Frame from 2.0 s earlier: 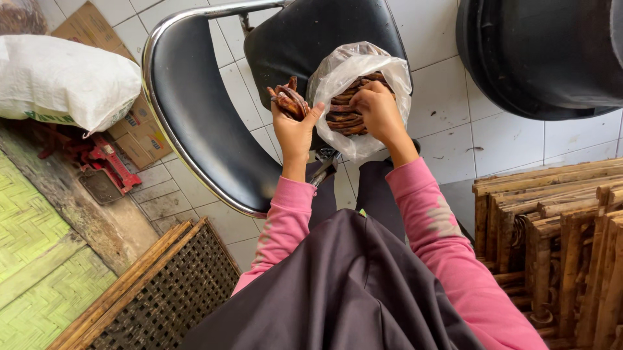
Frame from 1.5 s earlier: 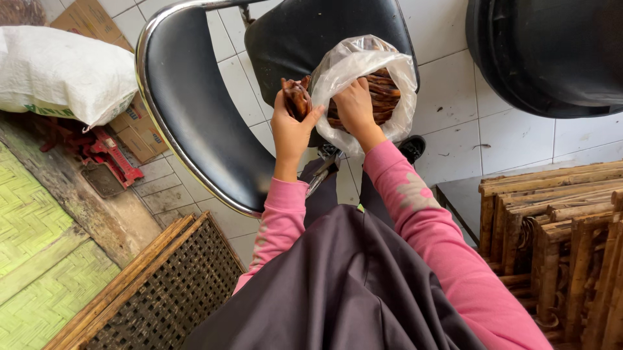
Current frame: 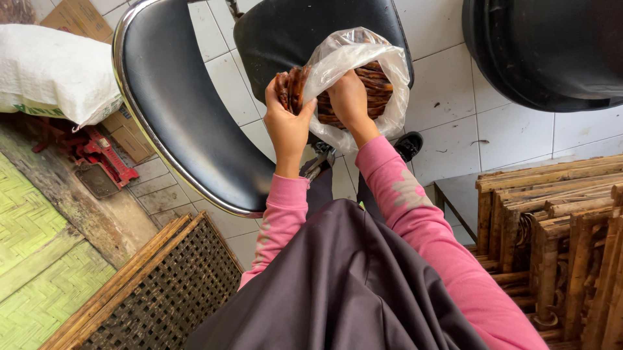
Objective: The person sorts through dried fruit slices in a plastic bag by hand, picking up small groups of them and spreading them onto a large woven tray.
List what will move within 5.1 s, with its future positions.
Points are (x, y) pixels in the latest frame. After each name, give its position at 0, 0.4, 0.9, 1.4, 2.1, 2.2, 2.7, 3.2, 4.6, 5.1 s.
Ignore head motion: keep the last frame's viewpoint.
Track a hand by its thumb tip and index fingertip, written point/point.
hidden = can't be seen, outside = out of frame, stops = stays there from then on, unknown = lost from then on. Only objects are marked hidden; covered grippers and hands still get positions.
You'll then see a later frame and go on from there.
handful of dried fruit slices: (293, 89) (280, 93) (303, 95) (296, 89) (293, 94) (289, 93) (308, 100) (323, 108) (303, 85) (310, 103)
left hand: (313, 99)/(282, 75) (297, 108)/(280, 83) (324, 104)/(304, 80) (319, 97)/(290, 75) (308, 97)/(285, 79) (308, 97)/(282, 78) (323, 110)/(312, 88) (345, 118)/(323, 93) (330, 94)/(300, 67) (326, 111)/(313, 92)
right hand: (325, 81)/(325, 72) (339, 88)/(339, 82) (371, 89)/(365, 83) (339, 98)/(342, 89) (325, 87)/(323, 79) (326, 88)/(325, 79) (344, 88)/(343, 82) (352, 105)/(354, 96) (337, 90)/(337, 86) (347, 101)/(344, 92)

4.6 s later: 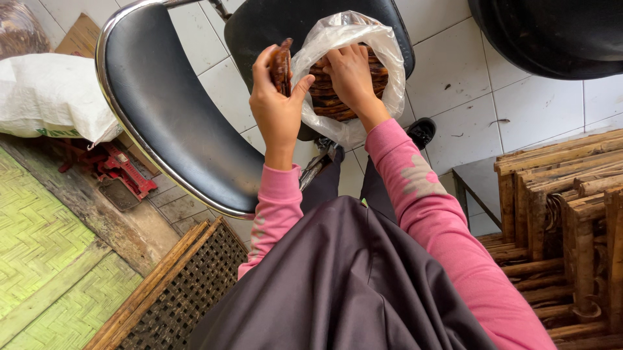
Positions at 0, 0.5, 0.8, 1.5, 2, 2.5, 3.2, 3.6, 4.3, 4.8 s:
handful of dried fruit slices: (281, 69) (293, 87) (274, 88) (301, 70) (288, 71) (298, 75) (288, 54) (272, 64) (239, 77) (288, 51)
left hand: (311, 75)/(275, 50) (311, 94)/(295, 75) (296, 91)/(287, 80) (307, 70)/(299, 59) (302, 79)/(292, 56) (317, 79)/(300, 59) (295, 58)/(283, 43) (293, 67)/(275, 48) (276, 77)/(239, 55) (293, 53)/(285, 39)
right hand: (326, 67)/(325, 62) (332, 80)/(328, 70) (364, 70)/(363, 62) (337, 60)/(340, 52) (350, 62)/(343, 50) (322, 101)/(328, 81) (318, 55)/(316, 48) (329, 61)/(321, 48) (358, 68)/(351, 62) (314, 49)/(308, 47)

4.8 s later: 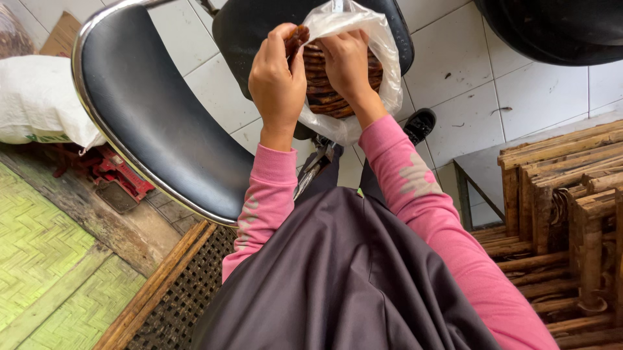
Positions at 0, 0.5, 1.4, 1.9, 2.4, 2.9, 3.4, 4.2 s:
clear plastic bag of dried fruit: (347, 72) (347, 72) (347, 72) (347, 72) (347, 72) (339, 79) (358, 70) (314, 99)
handful of dried fruit slices: (295, 41) (285, 44) (299, 35) (288, 35) (285, 37) (264, 89) (301, 27) (344, 154)
left hand: (300, 44)/(293, 28) (305, 53)/(283, 27) (306, 42)/(295, 13) (289, 37)/(281, 21) (294, 40)/(275, 17) (288, 81)/(260, 65) (301, 35)/(289, 6) (362, 148)/(341, 146)
right hand: (321, 40)/(315, 37) (328, 54)/(323, 34) (332, 73)/(330, 66) (309, 56)/(299, 43) (325, 68)/(308, 41) (381, 96)/(413, 80) (407, 89)/(413, 75) (267, 76)/(254, 73)

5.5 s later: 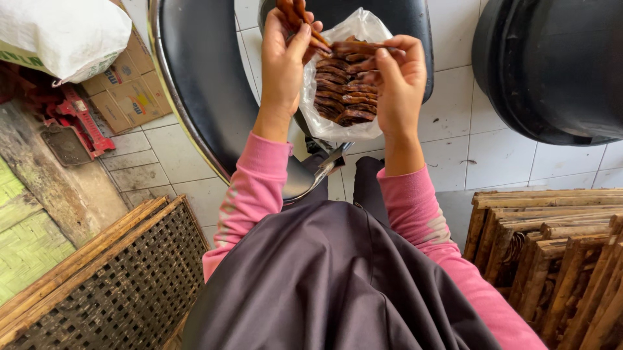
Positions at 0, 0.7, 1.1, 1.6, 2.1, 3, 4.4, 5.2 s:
handful of dried fruit slices: (302, 21) (329, 13) (322, 19) (317, 19) (317, 21) (334, 35) (338, 52) (332, 62)
left hand: (306, 29)/(305, 10) (318, 24)/(318, 9) (316, 34)/(315, 13) (316, 37)/(311, 12) (316, 39)/(311, 15) (329, 32)/(330, 11) (335, 43)/(336, 23) (321, 76)/(322, 71)
right hand: (381, 53)/(386, 43) (342, 46)/(336, 37) (339, 52)/(332, 43) (331, 64)/(322, 48) (326, 51)/(332, 48) (349, 42)/(347, 30) (343, 62)/(345, 40) (336, 71)/(343, 66)

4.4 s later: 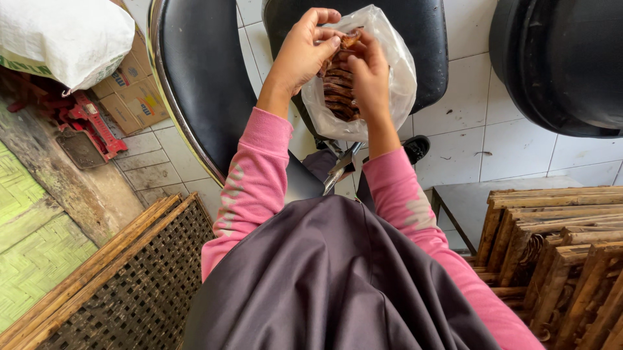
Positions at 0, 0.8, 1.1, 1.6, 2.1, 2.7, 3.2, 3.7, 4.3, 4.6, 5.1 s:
left hand: (339, 38)/(340, 16) (327, 71)/(328, 65) (323, 67)/(324, 62) (327, 65)/(331, 60) (457, 82)/(452, 61) outside outside outside outside outside outside
right hand: (349, 57)/(350, 33) (342, 66)/(349, 61) (342, 61)/(349, 58) (368, 141)/(377, 117) outside outside outside outside outside outside outside

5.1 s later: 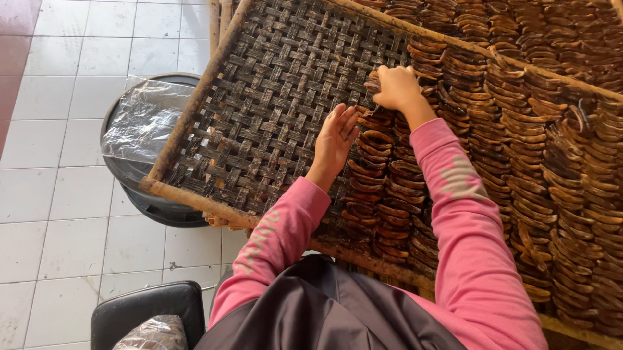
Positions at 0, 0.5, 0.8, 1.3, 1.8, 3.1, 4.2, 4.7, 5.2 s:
stack of dried fruit slices: (376, 86) (340, 112) (335, 121) (341, 121) (336, 122) (346, 127) (334, 127) (320, 115) (351, 124)
left hand: (334, 113)/(342, 105) (316, 111)/(341, 102) (337, 113)/(337, 102) (343, 114)/(342, 104) (339, 114)/(340, 105) (331, 109)/(342, 99) (330, 113)/(336, 103) (296, 98)/(314, 87) (325, 98)/(345, 83)
right hand: (377, 98)/(383, 79) (330, 121)/(336, 96) (388, 95)/(371, 76) (381, 99)/(384, 89) (368, 139)/(375, 116) (360, 190)/(360, 170) (348, 104)/(331, 98) (360, 116)/(358, 108) (356, 226)/(372, 188)

